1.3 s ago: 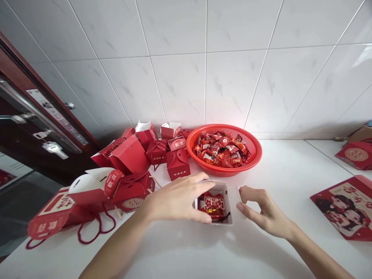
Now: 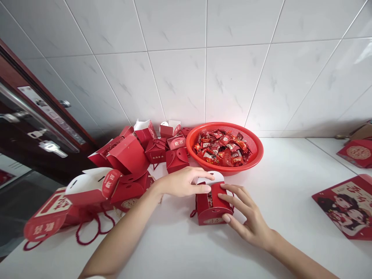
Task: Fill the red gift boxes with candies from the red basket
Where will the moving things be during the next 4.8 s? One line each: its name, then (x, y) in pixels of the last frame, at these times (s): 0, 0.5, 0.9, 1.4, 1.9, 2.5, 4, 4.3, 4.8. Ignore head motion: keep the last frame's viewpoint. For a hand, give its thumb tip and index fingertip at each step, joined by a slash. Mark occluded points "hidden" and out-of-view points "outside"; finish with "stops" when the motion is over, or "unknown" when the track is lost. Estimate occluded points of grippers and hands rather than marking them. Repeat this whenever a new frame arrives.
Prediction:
red gift box with red cord handle: (213, 204) (214, 204) (217, 202) (218, 201) (220, 200) (225, 201) (264, 200) (337, 206) (359, 207)
left hand: (211, 189)/(217, 180) (219, 198)/(220, 165) (221, 192)/(220, 171) (222, 188)/(214, 190) (221, 201)/(217, 192) (227, 201)/(224, 193) (228, 191)/(231, 186) (226, 194)/(228, 195) (225, 196)/(228, 199)
right hand: (223, 214)/(217, 197) (224, 211)/(218, 198) (229, 204)/(223, 191) (229, 201)/(226, 188) (228, 201)/(227, 187) (229, 203)/(226, 195) (255, 207)/(258, 198) (311, 205)/(315, 198) (351, 207)/(353, 200)

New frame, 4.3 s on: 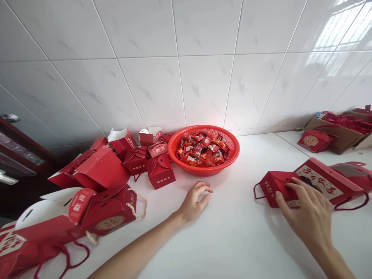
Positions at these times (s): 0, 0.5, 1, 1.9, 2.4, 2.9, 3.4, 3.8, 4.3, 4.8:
red gift box with red cord handle: (281, 188) (300, 186) (290, 189) stops
red gift box with gold emblem and rounded flaps: (160, 170) (160, 170) (160, 170) (160, 173) (160, 182) (188, 192) (189, 198) (191, 205) (192, 206) (193, 211)
left hand: (210, 195)/(213, 195) (210, 196)/(213, 199) (211, 199)/(214, 199) (158, 161)/(151, 156) (142, 167)/(152, 158) (170, 176)/(187, 178) (173, 179)/(185, 185) (189, 184)/(177, 197) (184, 207)/(191, 185) (185, 222)/(199, 179)
right hand: (279, 191)/(282, 184) (307, 187)/(308, 180) unknown

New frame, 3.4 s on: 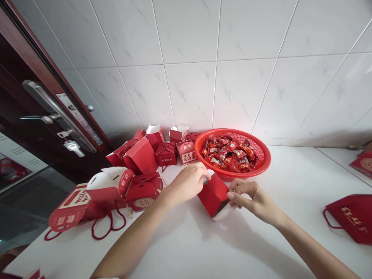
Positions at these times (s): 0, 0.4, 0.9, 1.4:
red gift box with gold emblem and rounded flaps: (215, 197) (215, 204) (216, 205) (217, 210)
left hand: (201, 175)/(211, 184) (215, 184)/(204, 193) (210, 204)/(216, 185) (211, 218)/(226, 181)
right hand: (225, 194)/(233, 210) (226, 213)/(230, 212) (229, 210)/(217, 212) (237, 211)/(221, 185)

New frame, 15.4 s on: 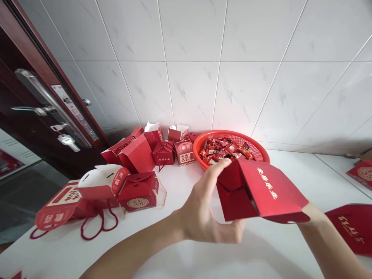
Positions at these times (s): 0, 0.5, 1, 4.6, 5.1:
red gift box with gold emblem and rounded flaps: (256, 191) (243, 203) (235, 176) (233, 189) (225, 189)

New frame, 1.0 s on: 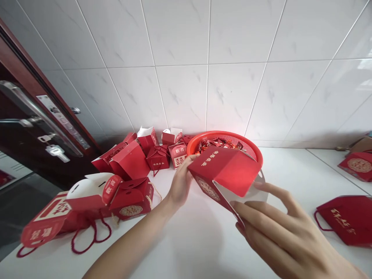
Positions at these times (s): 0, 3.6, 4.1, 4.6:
red gift box with gold emblem and rounded flaps: (225, 177) (224, 190) (216, 191) (228, 187)
left hand: (197, 157)/(206, 156) (267, 247)/(242, 224) (265, 252)/(233, 236) (208, 189)/(235, 180)
right hand: (259, 227)/(241, 239) (240, 165)/(225, 167) (233, 169)/(216, 175) (241, 165)/(224, 164)

